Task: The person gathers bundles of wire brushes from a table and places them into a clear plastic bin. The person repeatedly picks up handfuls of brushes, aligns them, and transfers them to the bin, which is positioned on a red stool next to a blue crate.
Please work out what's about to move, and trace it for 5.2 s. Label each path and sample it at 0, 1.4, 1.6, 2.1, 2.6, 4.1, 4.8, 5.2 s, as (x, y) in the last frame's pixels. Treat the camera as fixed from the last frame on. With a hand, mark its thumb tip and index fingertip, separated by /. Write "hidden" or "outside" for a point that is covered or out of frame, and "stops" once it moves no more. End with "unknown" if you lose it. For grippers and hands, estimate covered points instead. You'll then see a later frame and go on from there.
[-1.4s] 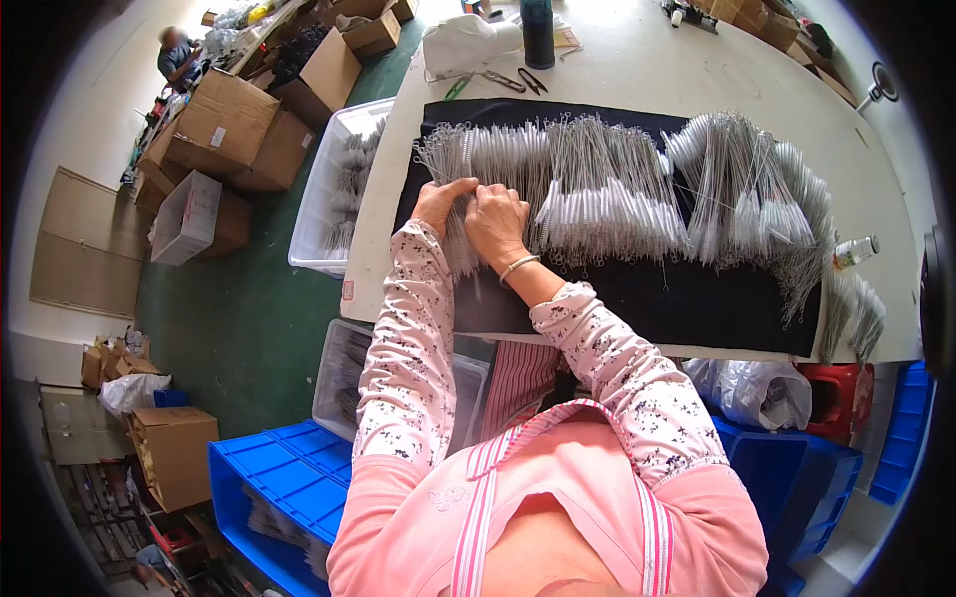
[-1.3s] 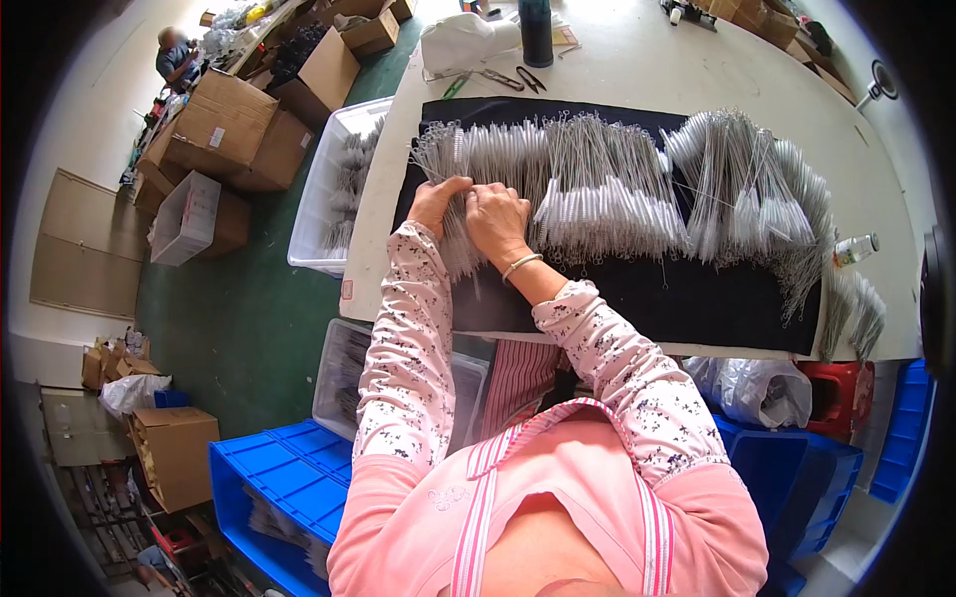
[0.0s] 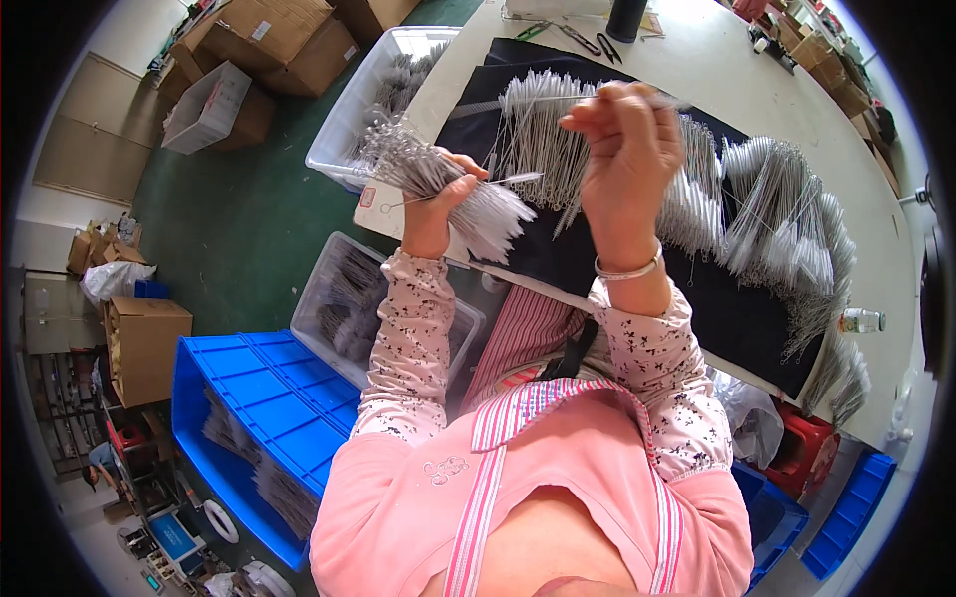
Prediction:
bundle of white-bristled wire brushes: (445, 188) (451, 198) (449, 199) (442, 191) (433, 185) (486, 228) stops
left hand: (471, 182)/(455, 157) (465, 155)/(442, 122) (463, 155)/(434, 121) (452, 159)/(424, 122) (442, 154)/(426, 122) (528, 311)/(526, 287) (514, 319)/(517, 283) (509, 316)/(510, 276)
right hand: (627, 92)/(622, 91) (391, 145)/(389, 124) (394, 147)/(396, 137) (379, 154)/(380, 147) (380, 147)/(385, 138) (496, 260)/(493, 222) (521, 241)/(509, 220) (513, 238)/(514, 230)

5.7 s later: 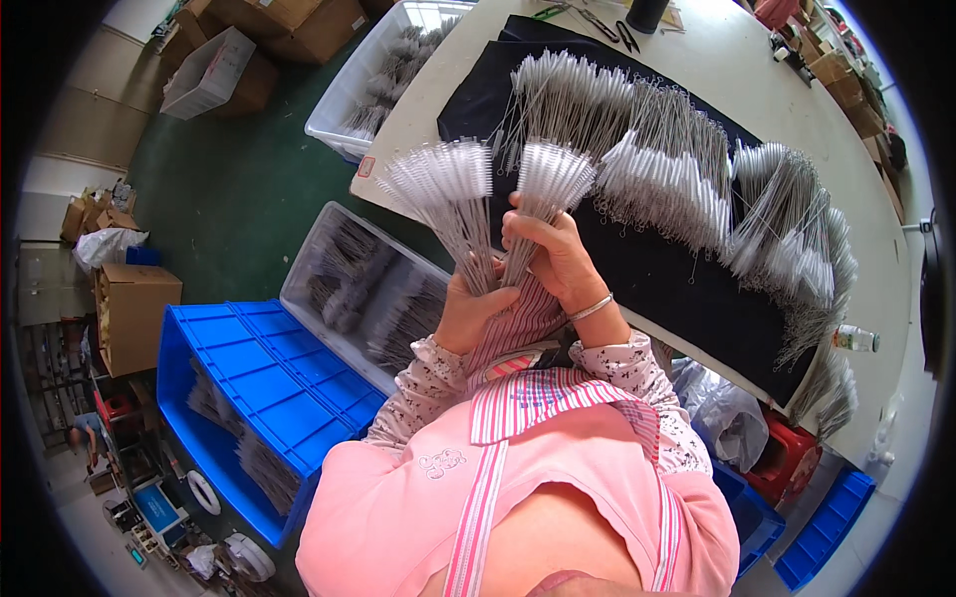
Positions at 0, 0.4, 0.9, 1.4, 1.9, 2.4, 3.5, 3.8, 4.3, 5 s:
bundle of white-bristled wire brushes: (481, 212) (496, 214) (505, 216) (490, 263) (489, 252) (420, 117) (427, 131) (429, 128) (423, 135) (423, 135)
left hand: (514, 293)/(501, 261) (519, 293)/(496, 256) (525, 302)/(501, 252) (505, 338)/(518, 294) (514, 319)/(513, 310) (441, 154)/(393, 149) (446, 163)/(377, 141) (454, 145)/(391, 129) (653, 120)/(613, 124) (670, 126)/(663, 136)
right hand: (519, 218)/(512, 209) (524, 223)/(515, 205) (538, 218)/(491, 201) (494, 291)/(454, 256) (498, 273)/(458, 252) (462, 180)/(465, 149) (482, 184)/(494, 158) (619, 128)/(632, 113) (660, 147)/(682, 133) (669, 150)/(683, 134)

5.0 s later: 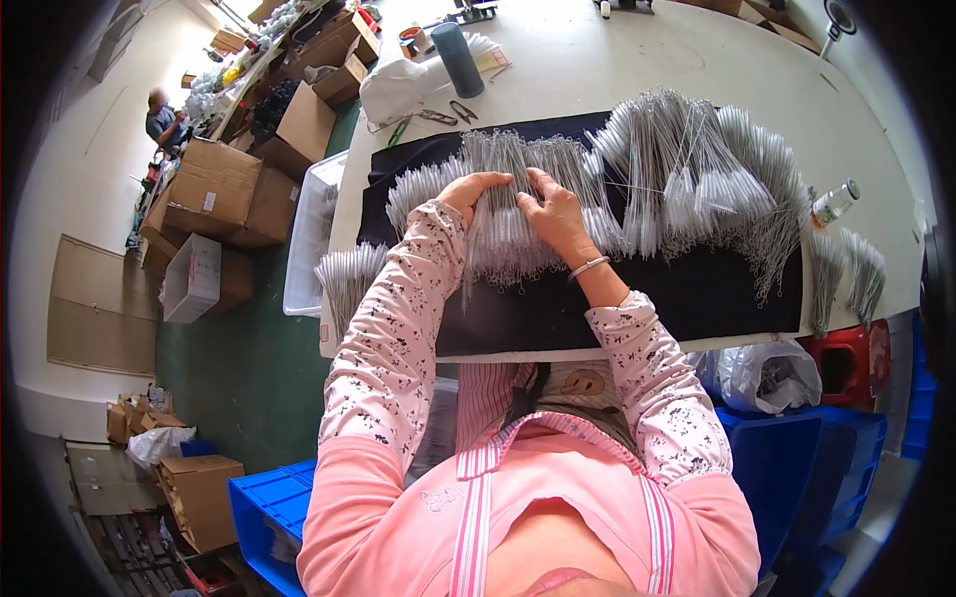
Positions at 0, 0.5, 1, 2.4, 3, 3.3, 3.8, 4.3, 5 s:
bundle of white-bristled wire brushes: (500, 206) (485, 209) (464, 218) (444, 236) (407, 311) (312, 329) (395, 324) (409, 333) hidden
left hand: (510, 175)/(514, 186) (486, 178)/(491, 179) (458, 182)/(466, 180) (441, 198)/(453, 205) (424, 288)/(427, 276) (313, 298)/(310, 273) (418, 301)/(401, 283) (420, 294)/(388, 268) (416, 318)/(400, 296)
right hand: (522, 195)/(532, 170) (495, 197)/(502, 169) (489, 209)/(480, 181) (480, 214)/(477, 214) (482, 242)/(489, 233) (485, 246)/(489, 227) (318, 309)/(309, 275) (334, 326)/(349, 300) (373, 366)/(351, 338)

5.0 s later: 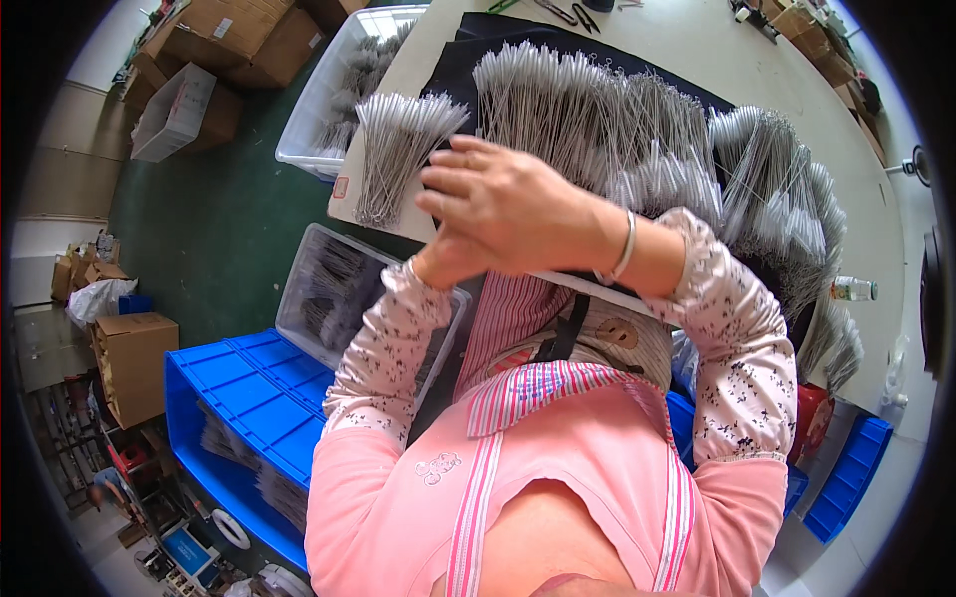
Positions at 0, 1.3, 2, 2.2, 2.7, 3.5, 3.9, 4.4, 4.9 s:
bundle of white-bristled wire brushes: hidden (488, 200) (466, 195) (469, 192) (477, 192) (507, 193) (523, 192) stops
left hand: (505, 201)/(496, 168) (524, 286)/(516, 239) (514, 267)/(504, 250) (514, 266)/(500, 248) (515, 266)/(504, 251) (530, 263)/(510, 236) (500, 233)/(493, 234) (485, 230)/(492, 243) (491, 235)/(497, 232)
right hand: (452, 244)/(430, 198) (472, 243)/(469, 215) (502, 192)/(501, 188) (506, 195)/(506, 187) (507, 199)/(507, 194) (507, 197)/(500, 183) (523, 181)/(508, 177) (529, 181)/(512, 175) (528, 180)/(517, 177)

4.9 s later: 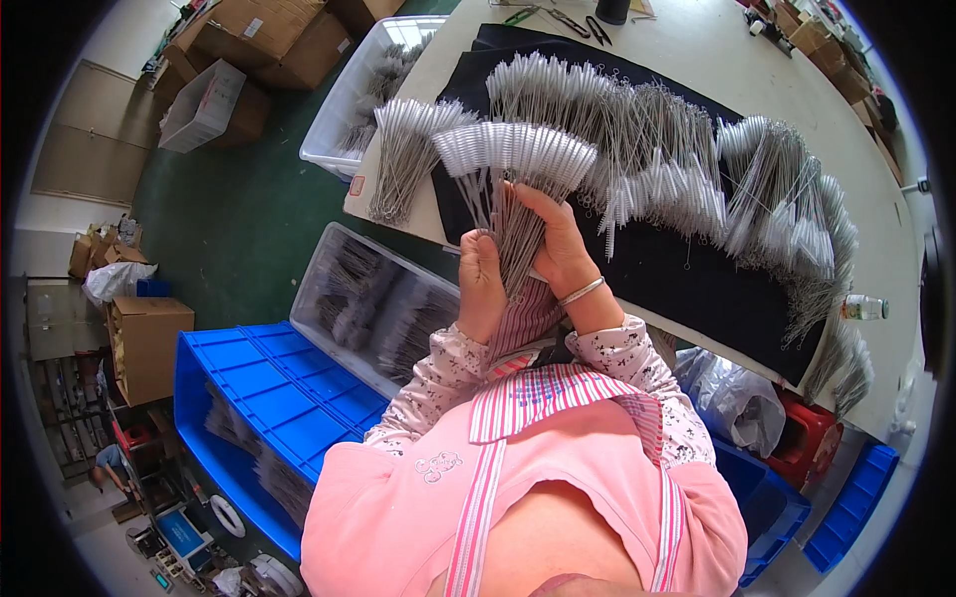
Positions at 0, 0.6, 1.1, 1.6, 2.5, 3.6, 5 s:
bundle of white-bristled wire brushes: (406, 155) (408, 149) (418, 140) (383, 161) (415, 195) (361, 175) (303, 219)
bundle of white-bristled wire brushes: (512, 200) (533, 206) (528, 215) (517, 195) (450, 189) (387, 174) (332, 193)
left hand: (488, 238)/(496, 236) (442, 177)/(372, 158) (415, 167)/(390, 150) (407, 190)/(408, 169) (487, 215)/(490, 190) (378, 122)/(396, 109) (322, 190)/(355, 148)
right hand: (523, 185)/(513, 182) (515, 196)/(515, 198) (509, 205)/(509, 207) (500, 179)/(501, 187) (458, 195)/(471, 169) (361, 130)/(377, 127) (330, 191)/(324, 190)

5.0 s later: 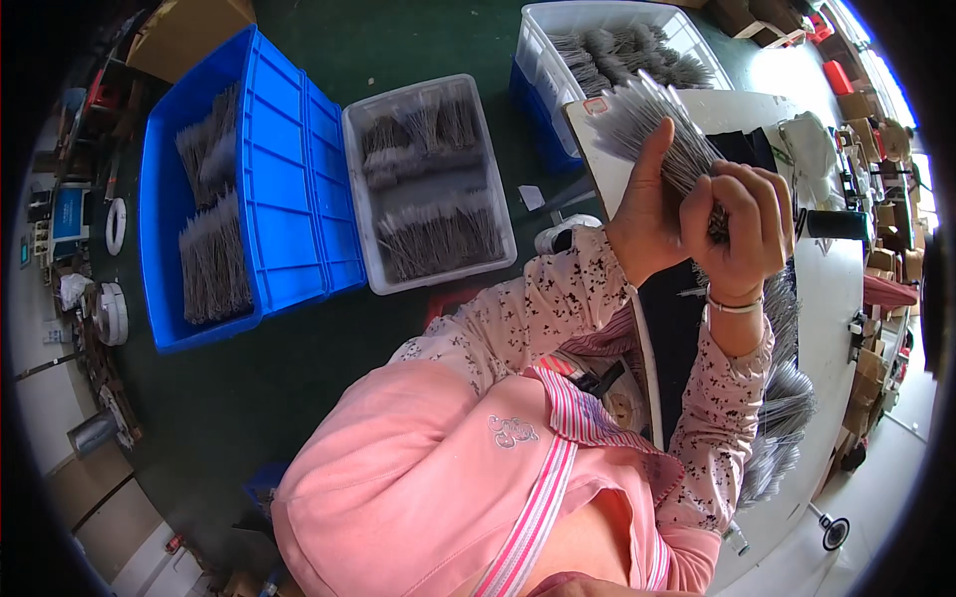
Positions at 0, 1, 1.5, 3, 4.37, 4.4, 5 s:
bundle of white-bristled wire brushes: (675, 154) (415, 182) (384, 160) (395, 138) hidden hidden hidden
bundle of white-bristled wire brushes: (681, 154) (419, 181) (386, 160) (401, 138) hidden hidden hidden
left hand: (656, 123)/(716, 149) (432, 185)/(440, 185) (396, 164)/(387, 167) (437, 137)/(385, 138) (459, 238)/(450, 239) (457, 224)/(451, 225) (667, 198)/(668, 188)
right hand: (710, 173)/(721, 177) (557, 91)/(576, 84) (560, 108)/(585, 115) (578, 123)/(584, 115) (549, 101)/(562, 105) (545, 98)/(558, 99) (738, 348)/(747, 344)

